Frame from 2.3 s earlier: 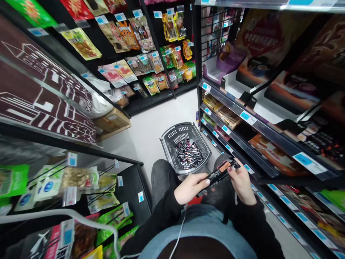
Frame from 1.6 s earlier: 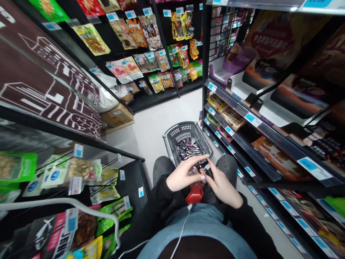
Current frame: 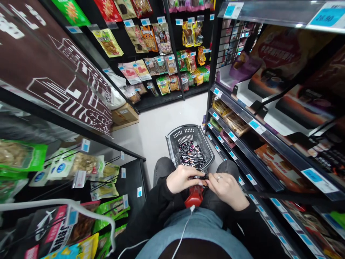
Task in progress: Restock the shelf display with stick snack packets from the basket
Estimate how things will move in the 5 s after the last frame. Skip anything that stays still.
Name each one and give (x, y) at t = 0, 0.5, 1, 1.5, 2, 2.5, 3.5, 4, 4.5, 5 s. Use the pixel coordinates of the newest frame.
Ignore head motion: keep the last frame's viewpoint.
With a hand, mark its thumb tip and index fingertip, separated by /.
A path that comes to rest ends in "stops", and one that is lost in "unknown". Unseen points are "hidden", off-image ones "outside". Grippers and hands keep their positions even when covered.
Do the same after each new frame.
black stick snack packet: (202, 178) (208, 185) (204, 186) (209, 188) (209, 188) (203, 180) (203, 177) (206, 182) (213, 180) (208, 187)
left hand: (203, 182)/(206, 177) (208, 182)/(208, 184) (204, 190)/(208, 183) (199, 188)/(202, 183) (200, 190)/(204, 185) (185, 179)/(187, 177) (191, 178)/(189, 174) (198, 187)/(201, 174) (208, 182)/(212, 174) (211, 184)/(209, 188)
right hand: (208, 181)/(208, 177) (211, 189)/(212, 185) (209, 188)/(208, 186) (229, 190)/(218, 182) (233, 188)/(221, 188) (222, 189)/(219, 167) (220, 181)/(220, 175) (219, 177)/(218, 177) (218, 174)/(217, 173) (219, 178)/(218, 172)

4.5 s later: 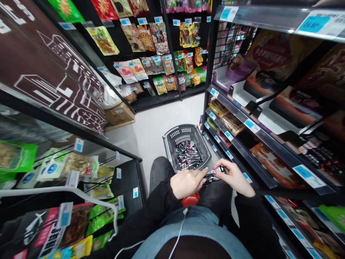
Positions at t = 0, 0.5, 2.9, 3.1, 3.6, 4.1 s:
black stick snack packet: (209, 177) (204, 184) (190, 154) hidden hidden hidden
black stick snack packet: hidden hidden hidden hidden outside (224, 155)
left hand: (205, 179)/(208, 171) (207, 181)/(206, 185) (184, 151)/(181, 151) (191, 162)/(189, 160) (190, 168)/(191, 165) (210, 167)/(210, 155)
right hand: (214, 172)/(214, 170) (215, 174)/(214, 169) (281, 156)/(276, 155) (325, 145)/(330, 142) outside (231, 153)/(236, 143)

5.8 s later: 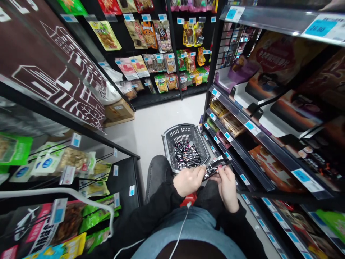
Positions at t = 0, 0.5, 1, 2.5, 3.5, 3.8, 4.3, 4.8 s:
black stick snack packet: (210, 171) (209, 171) (207, 175) (210, 182) (217, 171) (217, 178) (202, 171) hidden
left hand: (205, 173)/(205, 168) (207, 172)/(202, 174) (207, 170)/(203, 174) (214, 177)/(211, 177) (213, 187)/(212, 172) (209, 202)/(216, 184) (190, 172)/(190, 170) unknown

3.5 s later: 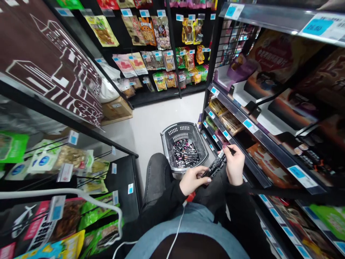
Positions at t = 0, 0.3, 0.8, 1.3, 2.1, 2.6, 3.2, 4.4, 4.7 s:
black stick snack packet: (215, 168) (215, 175) (200, 168) hidden hidden hidden hidden hidden hidden
black stick snack packet: hidden hidden hidden hidden hidden (226, 151) (210, 168) (202, 183) (201, 177)
left hand: (211, 183)/(210, 170) (207, 198)/(214, 181) (188, 170)/(188, 168) unknown
right hand: (225, 146)/(226, 149) (223, 150)/(223, 153) (223, 165)/(221, 164) (247, 166)/(244, 166) (315, 142)/(315, 143) (243, 151)/(241, 152) (232, 168)/(232, 159) (226, 182)/(222, 187) (227, 182)/(222, 184)

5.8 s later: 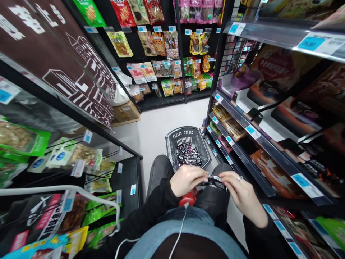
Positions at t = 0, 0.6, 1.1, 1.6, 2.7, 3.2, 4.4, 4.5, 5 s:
black stick snack packet: (210, 181) (214, 184) (215, 208) (212, 195) (209, 180) (209, 185) (192, 162) (192, 163) hidden
left hand: (208, 180)/(209, 181) (211, 186)/(208, 187) (215, 201)/(204, 208) (212, 194)/(208, 200) (211, 187)/(209, 177) (211, 195)/(208, 192) (188, 164)/(185, 163) (190, 169)/(187, 167) (194, 176)/(194, 172)
right hand: (228, 184)/(221, 183) (226, 182)/(220, 184) (223, 190)/(226, 194) (229, 176)/(229, 179) (220, 169)/(220, 166) (213, 165)/(214, 164) (260, 160)/(258, 159) (293, 157)/(291, 155) (315, 146)/(318, 146)

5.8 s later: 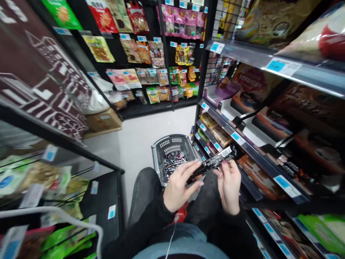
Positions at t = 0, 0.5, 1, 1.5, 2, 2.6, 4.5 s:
black stick snack packet: (211, 163) (207, 180) (203, 190) (199, 198) (198, 192) (202, 192) hidden
left hand: (200, 182)/(200, 164) (194, 192)/(197, 178) (187, 191)/(190, 186) (187, 205)/(192, 196) (200, 197)/(198, 200) (193, 220)/(201, 206) (198, 180)/(202, 174)
right hand: (224, 161)/(223, 161) (221, 173)/(223, 163) (222, 188)/(222, 187) (214, 186)/(214, 177) (202, 184)/(203, 180) (210, 168)/(211, 169) (282, 157)/(275, 149)

